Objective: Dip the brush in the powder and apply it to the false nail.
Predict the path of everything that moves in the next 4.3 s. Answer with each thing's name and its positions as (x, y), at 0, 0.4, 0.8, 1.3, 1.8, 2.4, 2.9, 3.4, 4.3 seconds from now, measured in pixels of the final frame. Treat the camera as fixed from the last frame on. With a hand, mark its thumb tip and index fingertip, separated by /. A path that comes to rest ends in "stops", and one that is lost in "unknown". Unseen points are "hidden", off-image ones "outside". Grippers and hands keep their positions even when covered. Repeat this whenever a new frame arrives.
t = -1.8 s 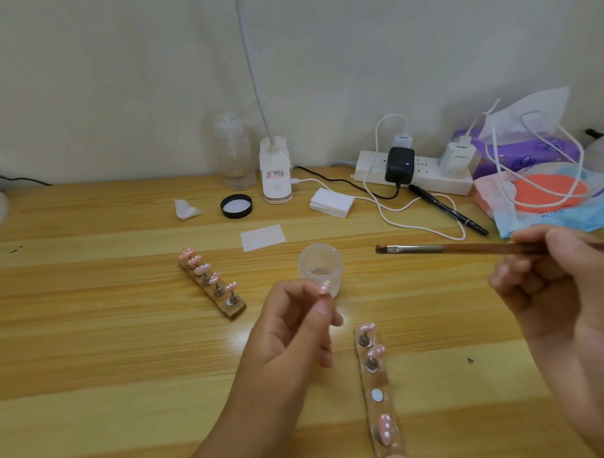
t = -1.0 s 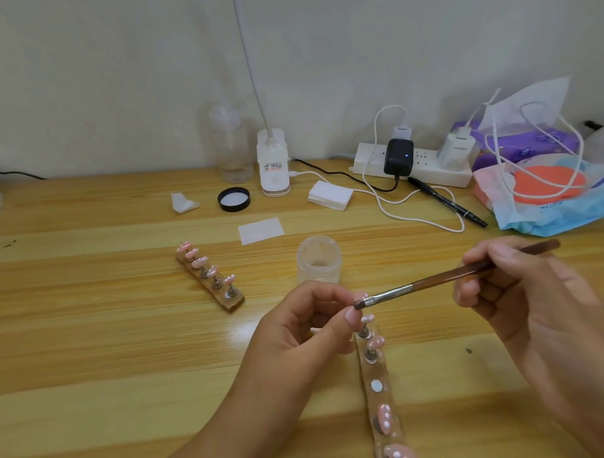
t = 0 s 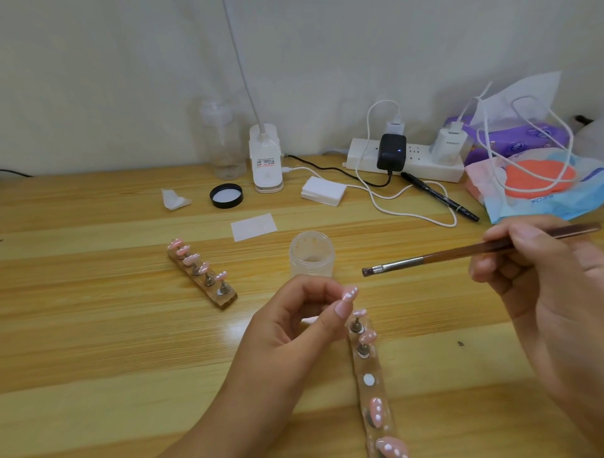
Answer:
brown-handled nail brush: (481, 248) (479, 263) (482, 259) (484, 254) (476, 256) (478, 254) (465, 255) (462, 264) (482, 244)
pink dotted false nail on metal stand: (349, 295) (348, 297) (355, 299) (358, 302) (357, 304) (356, 300) (340, 286) (333, 284) (350, 327)
left hand: (354, 308)/(353, 301) (352, 313)/(354, 303) (361, 315)/(358, 311) (359, 312)/(362, 312) (355, 312)/(362, 309) (356, 312)/(361, 305) (351, 303)/(349, 309) (340, 306)/(343, 305) (370, 341)/(358, 333)
right hand: (509, 230)/(493, 243) (517, 238)/(482, 250) (518, 236)/(495, 251) (526, 230)/(503, 245) (513, 233)/(484, 251) (525, 224)/(484, 241) (494, 236)/(477, 248) (498, 269)/(471, 258) (510, 240)/(491, 241)

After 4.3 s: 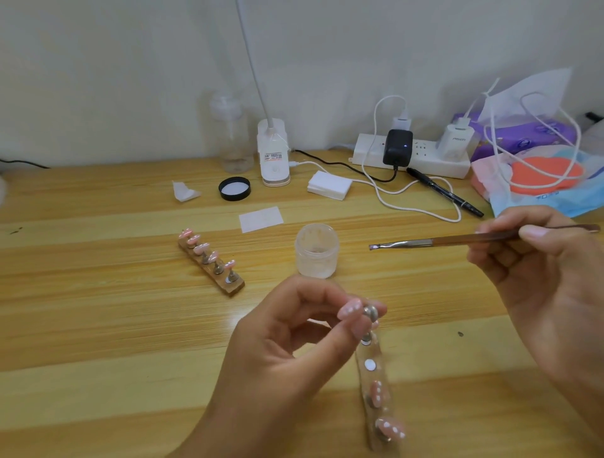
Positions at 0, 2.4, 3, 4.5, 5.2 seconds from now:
brown-handled nail brush: (484, 237) (409, 282) (455, 241) (498, 224) (450, 258)
small translucent jar: (317, 250) (340, 258) (330, 252) (318, 245) (318, 245)
pink dotted false nail on metal stand: (353, 309) (373, 354) stops
pink dotted false nail on metal stand: (377, 394) (291, 248) (283, 245) (343, 287) (351, 290)
left hand: (372, 324)/(361, 316) (297, 255)/(307, 261) (291, 247)/(301, 262) (354, 312)/(357, 299) (356, 306)/(359, 298)
right hand: (511, 233)/(493, 233) (406, 297)/(376, 280) (498, 229)/(444, 229) (508, 216)/(501, 222) (468, 251)/(452, 257)

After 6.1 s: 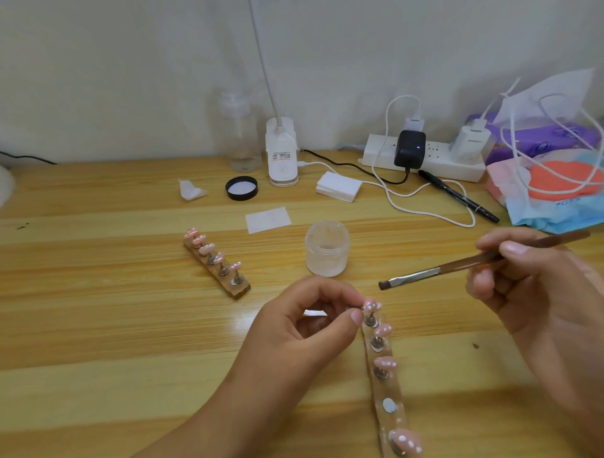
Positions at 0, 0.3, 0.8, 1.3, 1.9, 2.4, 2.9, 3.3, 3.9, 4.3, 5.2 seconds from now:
brown-handled nail brush: (485, 258) (494, 250) (471, 267) (474, 261) (478, 253) (456, 264) (470, 254) (454, 262) (484, 245) (478, 267) (342, 134)
small translucent jar: (327, 248) (327, 248) (327, 248) (327, 248) (327, 248) (327, 248) (327, 248) (327, 248) (327, 248) (343, 252) (342, 258)
pink dotted false nail on metal stand: (369, 306) (369, 307) (371, 312) (372, 312) (366, 301) (359, 295) (359, 297) (359, 298) (286, 241) (307, 246) (312, 257)
left hand: (367, 315)/(370, 312) (365, 315)/(369, 314) (369, 321)/(372, 313) (371, 324)/(370, 317) (373, 321)/(371, 309) (375, 323)/(369, 312) (370, 319)/(367, 312) (370, 317)/(367, 309) (301, 250)/(302, 242) (316, 258)/(327, 256) (317, 259)/(323, 252)
right hand: (494, 250)/(482, 255) (506, 248)/(488, 249) (472, 253)/(472, 264) (505, 247)/(476, 250) (501, 244)/(476, 246) (484, 254)/(456, 258) (500, 246)/(468, 250) (484, 254)/(455, 257) (498, 255)/(473, 239) (485, 273)/(451, 256) (328, 141)/(315, 145)

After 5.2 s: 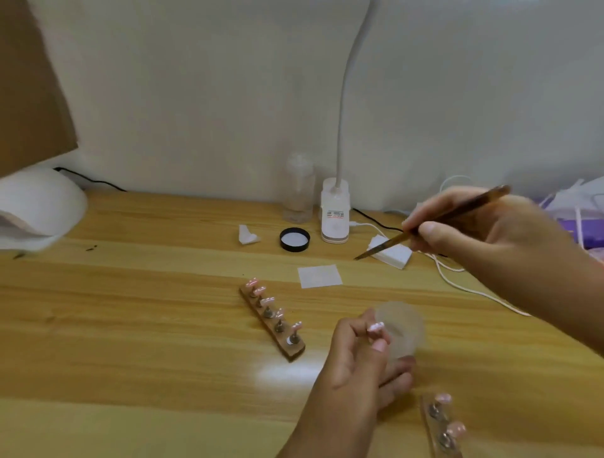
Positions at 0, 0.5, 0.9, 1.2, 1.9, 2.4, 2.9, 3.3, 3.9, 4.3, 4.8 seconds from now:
brown-handled nail brush: (433, 224) (341, 227) (346, 232) (382, 230) (415, 280) (404, 277) (414, 275) (414, 279) (429, 273) (421, 279) (530, 318)
left hand: (380, 331)/(389, 327) (380, 331)/(388, 330) (380, 327)/(388, 325) (375, 326)/(384, 325) (371, 329)/(386, 328) (372, 331)/(391, 339) (371, 330)/(391, 338) (373, 332)/(391, 341) stops
right hand: (419, 229)/(401, 227) (328, 217)/(333, 231) (338, 213)/(347, 235) (385, 217)/(370, 230) (395, 277)/(395, 288) (384, 268)/(386, 277) (397, 270)/(396, 278) (396, 273)/(395, 282) (413, 276)/(405, 284) (404, 277)/(397, 287) (578, 330)/(504, 313)

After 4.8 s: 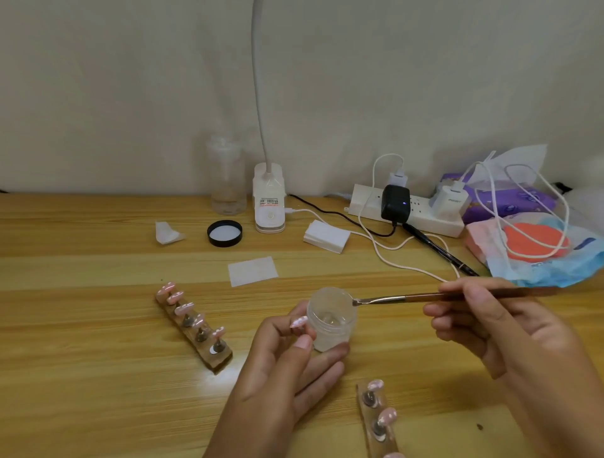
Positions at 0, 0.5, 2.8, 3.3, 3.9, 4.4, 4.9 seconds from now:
brown-handled nail brush: (455, 296) (443, 306) hidden hidden hidden (494, 344) (494, 343)
pink dotted false nail on metal stand: (299, 323) (301, 322) hidden hidden hidden (374, 378) (380, 382)
left hand: (309, 333)/(319, 343) (311, 346)/(325, 348) unknown
right hand: (497, 306)/(432, 291) (462, 303)/(426, 298) unknown

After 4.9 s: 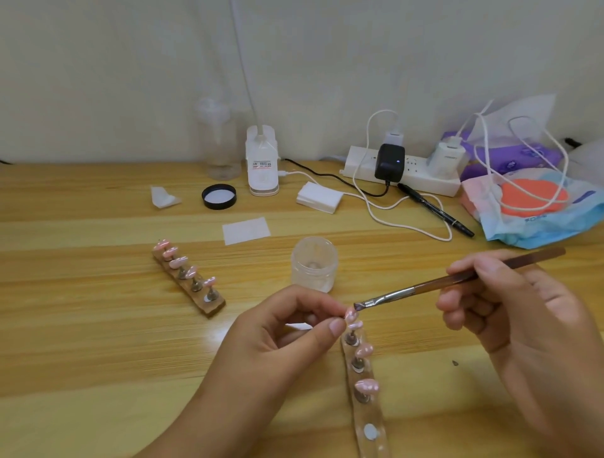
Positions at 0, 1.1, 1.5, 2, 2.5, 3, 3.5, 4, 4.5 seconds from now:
brown-handled nail brush: (460, 278) (444, 276) (486, 261) (488, 265) (491, 266) (494, 268) (437, 178) (333, 217) (327, 213)
pink dotted false nail on metal stand: (351, 315) (335, 302) (353, 349) (377, 420) (386, 423) (386, 423) (386, 423) (386, 423) hidden
large pink dotted false nail on metal stand: hidden outside outside outside outside (398, 385) (257, 248) stops
left hand: (348, 334)/(349, 314) (344, 330)/(338, 322) (370, 375)/(364, 362) (381, 438)/(366, 429) outside (394, 406)/(428, 417) (278, 261)/(288, 261) (286, 271)/(296, 275) (279, 270)/(295, 269)
right hand: (474, 269)/(451, 279) (455, 263)/(437, 273) (497, 246)/(479, 261) (498, 247)/(484, 264) (502, 251)/(484, 262) (498, 262)/(471, 264) (417, 182)/(380, 188) (312, 224)/(310, 234) (307, 217)/(303, 228)

